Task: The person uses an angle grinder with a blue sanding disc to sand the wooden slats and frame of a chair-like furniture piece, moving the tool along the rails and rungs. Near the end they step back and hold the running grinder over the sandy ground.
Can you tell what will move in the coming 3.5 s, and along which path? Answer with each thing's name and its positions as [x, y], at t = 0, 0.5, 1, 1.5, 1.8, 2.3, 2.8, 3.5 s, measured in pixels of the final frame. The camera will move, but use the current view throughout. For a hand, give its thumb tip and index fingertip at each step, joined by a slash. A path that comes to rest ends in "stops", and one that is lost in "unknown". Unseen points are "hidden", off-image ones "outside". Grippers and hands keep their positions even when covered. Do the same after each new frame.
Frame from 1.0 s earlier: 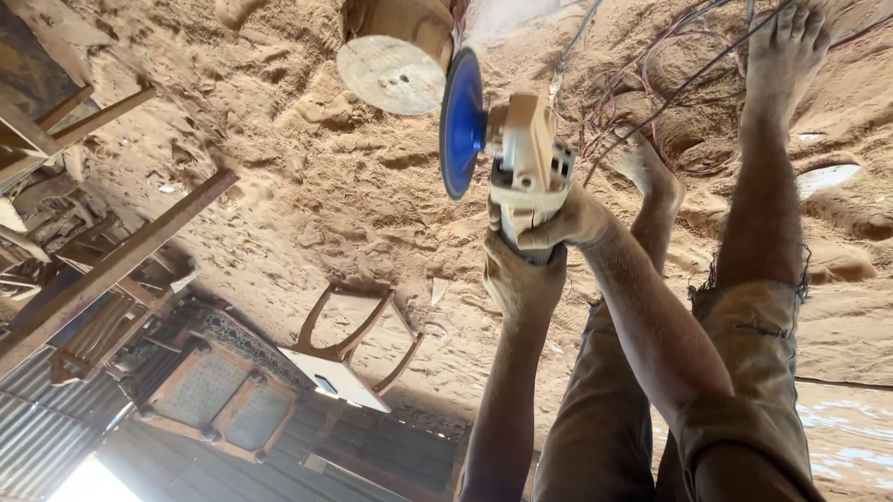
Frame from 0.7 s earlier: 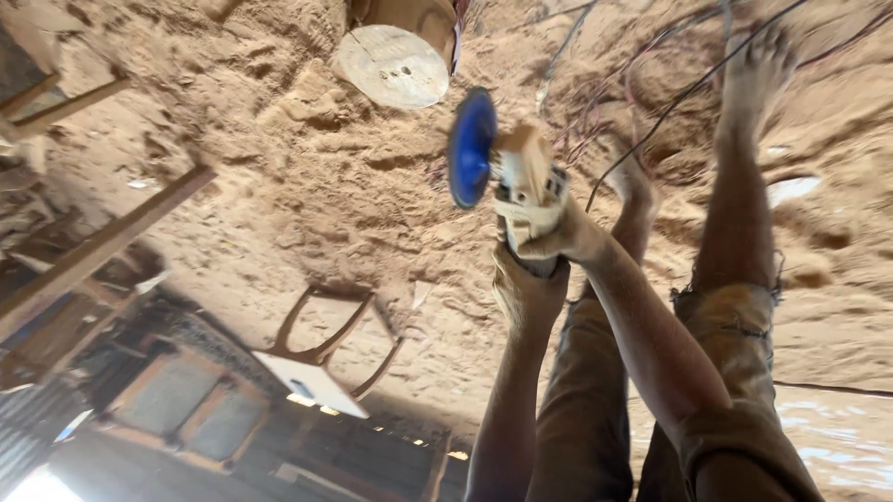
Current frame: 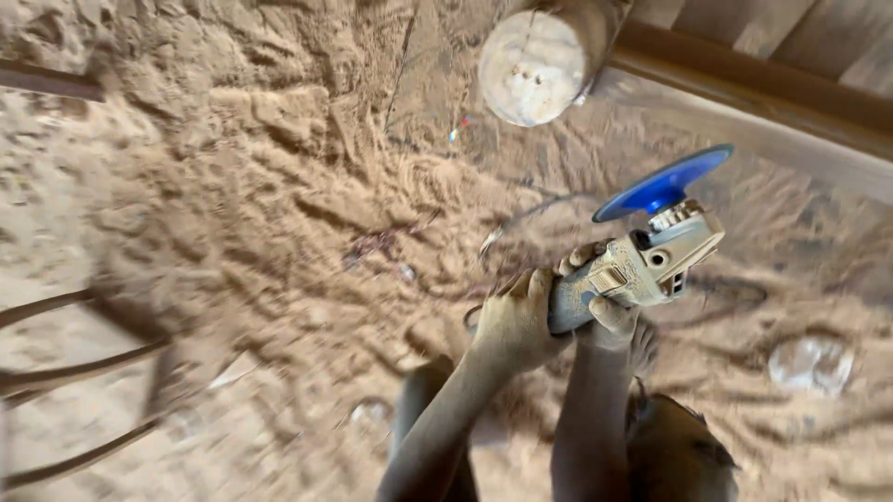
angle grinder with blue sanding disc: [645, 261] [622, 162] [610, 158] [586, 149] [580, 150] [603, 144] [638, 190] [585, 146]
left hand: [569, 328]/[549, 278] [551, 253]/[526, 195] [540, 251]/[511, 193] [526, 234]/[498, 176] [524, 229]/[495, 176] [544, 229]/[514, 172] [556, 242]/[537, 191] [530, 230]/[505, 176]
right hand: [593, 300]/[605, 246] [580, 215]/[581, 161] [571, 206]/[569, 158] [559, 197]/[551, 144] [556, 190]/[547, 141] [579, 190]/[566, 142] [598, 226]/[604, 169] [555, 187]/[555, 142]

